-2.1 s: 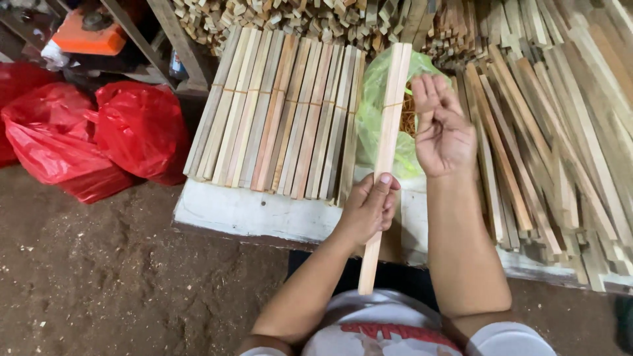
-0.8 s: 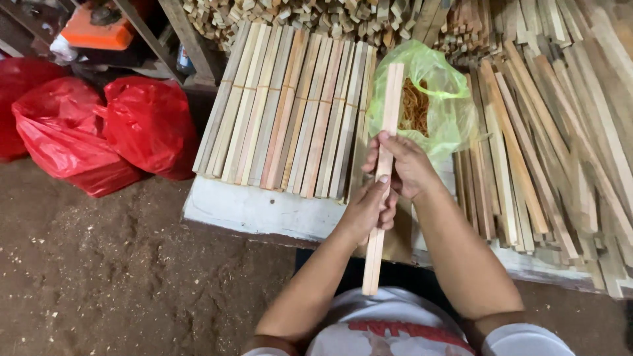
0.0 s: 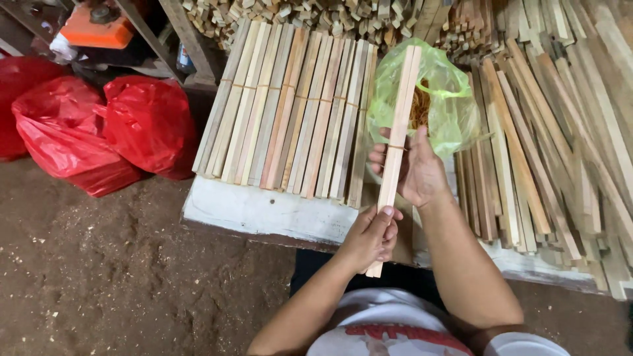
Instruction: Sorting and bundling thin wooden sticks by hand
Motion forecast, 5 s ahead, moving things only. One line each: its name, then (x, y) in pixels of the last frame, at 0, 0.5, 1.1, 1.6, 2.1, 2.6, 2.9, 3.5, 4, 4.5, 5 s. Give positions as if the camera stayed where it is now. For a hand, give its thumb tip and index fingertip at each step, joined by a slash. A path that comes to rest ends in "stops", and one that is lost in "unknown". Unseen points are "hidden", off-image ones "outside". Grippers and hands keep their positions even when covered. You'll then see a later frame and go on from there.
pale pink pair of wooden sticks: (394, 158) (377, 154) (304, 111) (294, 106) (299, 111) stops
cream and pinkish-brown pair of wooden sticks: hidden hidden hidden hidden hidden hidden (498, 161) (474, 194) (484, 181) (473, 178) (484, 166)
left hand: (390, 208)/(401, 217) (379, 202)/(390, 209) (293, 197)/(291, 196) (280, 182)/(269, 195) (276, 190)/(281, 207) (452, 223)/(450, 217) (490, 218)/(486, 205) (472, 225)/(478, 223) (481, 217)/(487, 213) (475, 220)/(473, 213) (486, 194)/(490, 198)
right hand: (424, 125)/(381, 131) (391, 145)/(388, 141) (309, 102)/(317, 94) (300, 97)/(301, 82) (329, 133)/(328, 116) (506, 235)/(530, 226) (491, 232)/(493, 226) (570, 244)/(582, 242) (560, 251)/(567, 245) (487, 252)/(483, 250) (452, 267)/(447, 252)

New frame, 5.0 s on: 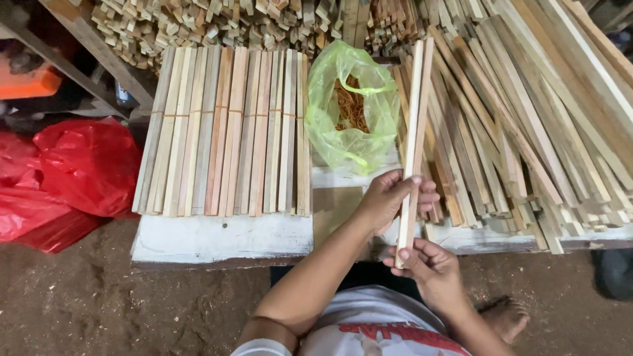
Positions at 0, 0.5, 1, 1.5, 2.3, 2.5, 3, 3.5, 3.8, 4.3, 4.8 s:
cream and pinkish-brown pair of wooden sticks: (413, 153) (359, 144) (338, 142) (320, 164) (321, 187) (325, 186) (332, 181) (314, 180) (328, 183) (329, 186) (338, 195)
thin orange rubber band: hidden hidden hidden hidden hidden (369, 125) (347, 162) (351, 163) (350, 172) (343, 175) (355, 157)
left hand: (419, 180)/(425, 182) (367, 154)/(372, 151) (349, 163)/(354, 155) (316, 141)/(325, 147) (322, 156)/(329, 160) (332, 151)/(335, 166) (346, 164)/(344, 167) (329, 164)/(326, 164) (346, 173)/(345, 172) (343, 177)/(345, 176) (355, 180)/(354, 184)
right hand: (403, 256)/(398, 241) (374, 263)/(387, 215) (369, 248)/(362, 236) (364, 266)/(355, 262) (364, 129)/(365, 126) (372, 124)/(375, 113) (348, 162)/(346, 153) (381, 157)/(381, 154) (362, 167)/(362, 167) (347, 184)/(347, 175) (371, 144)/(363, 124)

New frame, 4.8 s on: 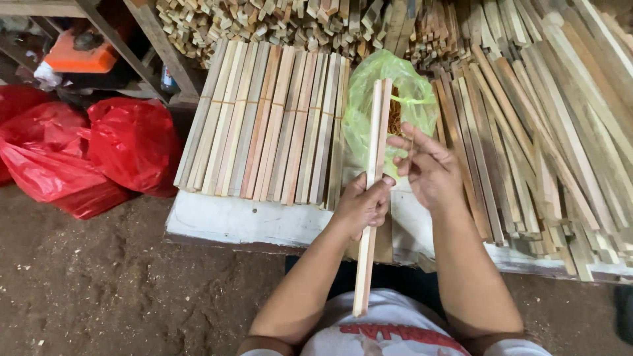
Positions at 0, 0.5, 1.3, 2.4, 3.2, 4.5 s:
cream and pinkish-brown pair of wooden sticks: (372, 193) (381, 197) (371, 198) (350, 180) (364, 192) (372, 166)
thin orange rubber band: (394, 158) (403, 101) (399, 114) (365, 126) hidden (375, 147)
left hand: (391, 180)/(389, 184) (391, 177)/(402, 179) (382, 176)/(391, 181) (354, 154)/(365, 156) (372, 173)/(382, 179) (363, 209)/(374, 214)
right hand: (411, 147)/(406, 127) (401, 89)/(402, 84) (419, 101)/(419, 70) (408, 117)/(402, 93) (370, 118)/(362, 121) (392, 126)/(373, 132)

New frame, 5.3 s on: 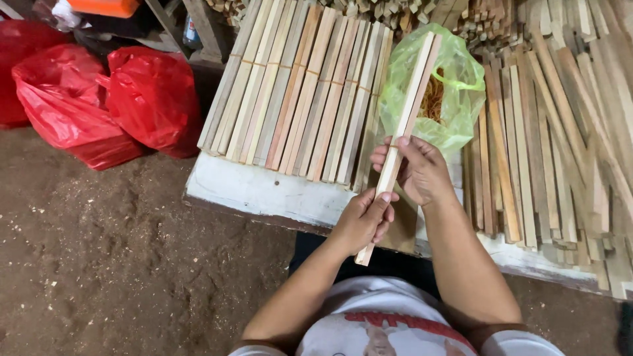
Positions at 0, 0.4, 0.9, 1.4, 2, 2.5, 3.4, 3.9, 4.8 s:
cream and pinkish-brown pair of wooden sticks: (398, 148) (397, 153) (356, 112) (317, 93) (317, 87) (324, 90) stops
orange-tan pair of wooden sticks: (501, 150) (501, 150) (501, 150) (501, 150) (501, 150) (501, 150) (497, 142) (487, 150) (499, 174)
thin orange rubber band: (396, 146) (378, 124) (358, 98) (324, 79) hidden hidden (325, 76) stops
left hand: (386, 193)/(398, 199) (387, 200)/(398, 204) (339, 193)/(347, 194) (302, 178)/(291, 181) (321, 171)/(303, 170) (337, 154)/(313, 124) (493, 188)/(474, 181) (478, 179)/(467, 173) (504, 175)/(507, 180)
right hand: (399, 139)/(387, 140) (392, 143)/(389, 138) (356, 103)/(365, 95) (321, 83)/(335, 73) (310, 72)/(320, 45) (303, 79)/(318, 52) (498, 219)/(514, 214) (474, 229)/(486, 221) (461, 263)/(461, 257)

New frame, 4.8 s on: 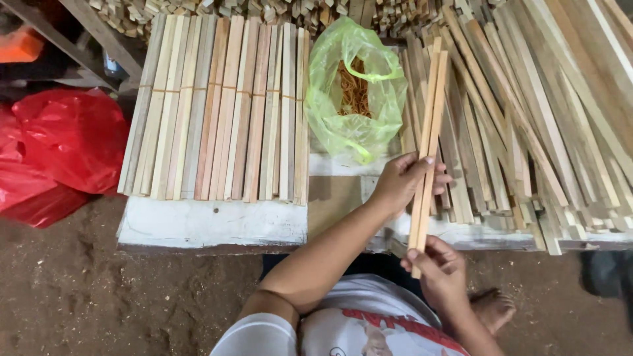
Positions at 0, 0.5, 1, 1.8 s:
orange-tan pair of wooden sticks: (428, 158) (382, 132) (356, 120) (320, 157)
left hand: (431, 160)/(437, 163) (386, 134)/(388, 140) (364, 149)/(369, 153) (318, 141)/(328, 152)
right hand: (410, 253)/(411, 246) (382, 269)/(410, 214) (372, 244)/(382, 208) (372, 111)/(369, 102)

